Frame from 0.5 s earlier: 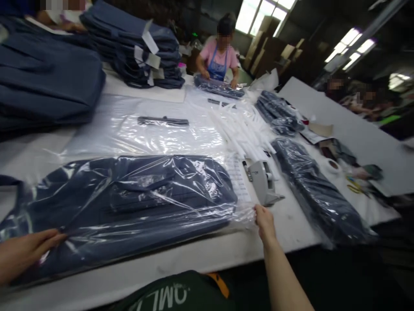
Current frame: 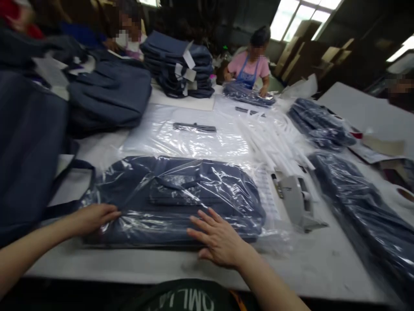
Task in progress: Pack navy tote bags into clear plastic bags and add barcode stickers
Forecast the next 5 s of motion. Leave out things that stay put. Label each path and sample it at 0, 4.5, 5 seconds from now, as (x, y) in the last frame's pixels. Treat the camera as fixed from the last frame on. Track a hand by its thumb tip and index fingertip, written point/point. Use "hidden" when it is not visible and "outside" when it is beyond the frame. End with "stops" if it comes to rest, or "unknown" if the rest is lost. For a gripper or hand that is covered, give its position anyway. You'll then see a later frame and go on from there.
navy tote bag in clear plastic: (173, 200) hidden (183, 196)
right hand: (205, 258)/(194, 233) (324, 209)/(331, 206) (332, 227)/(328, 233)

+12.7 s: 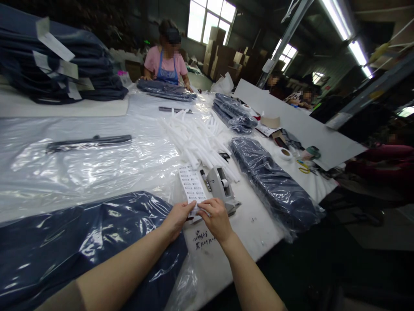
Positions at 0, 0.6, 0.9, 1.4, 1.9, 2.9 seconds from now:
small barcode sticker: hidden hidden hidden (182, 230) (57, 291) outside
left hand: (199, 200)/(200, 205) (196, 204)/(199, 206) (192, 202)/(196, 203) (177, 223)/(171, 202) outside outside
right hand: (198, 211)/(197, 205) (198, 213)/(196, 211) (200, 211)/(199, 214) (182, 225)/(187, 229) (62, 281)/(82, 279) (20, 263)/(21, 266)

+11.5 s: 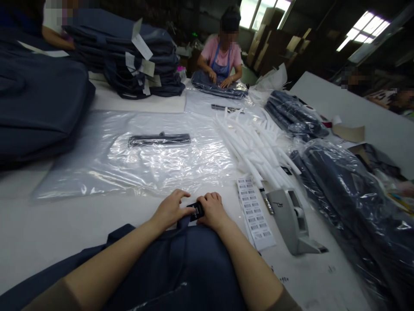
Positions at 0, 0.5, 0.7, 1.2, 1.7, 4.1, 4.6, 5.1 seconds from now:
navy tote bag with hang tags: (168, 272) (164, 272) (166, 269) (165, 275) (169, 278) (172, 285) outside outside
left hand: (192, 208)/(188, 205) (182, 199)/(179, 202) (183, 198)/(180, 200) (177, 203)/(175, 206) (193, 218)/(199, 214) unknown
right hand: (198, 225)/(198, 202) (199, 204)/(201, 196) (203, 196)/(206, 201) (209, 202)/(205, 194) (213, 194)/(208, 188) (201, 245)/(190, 238) (196, 233)/(188, 222) (182, 261)/(173, 263)

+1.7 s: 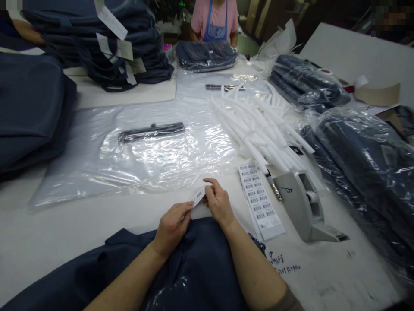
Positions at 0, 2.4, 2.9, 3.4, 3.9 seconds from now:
navy tote bag with hang tags: (171, 272) (176, 277) outside outside (149, 307)
right hand: (209, 186)/(204, 180) (196, 243)/(187, 234) (194, 229)/(185, 217) (176, 262)/(167, 264) outside/(143, 283)

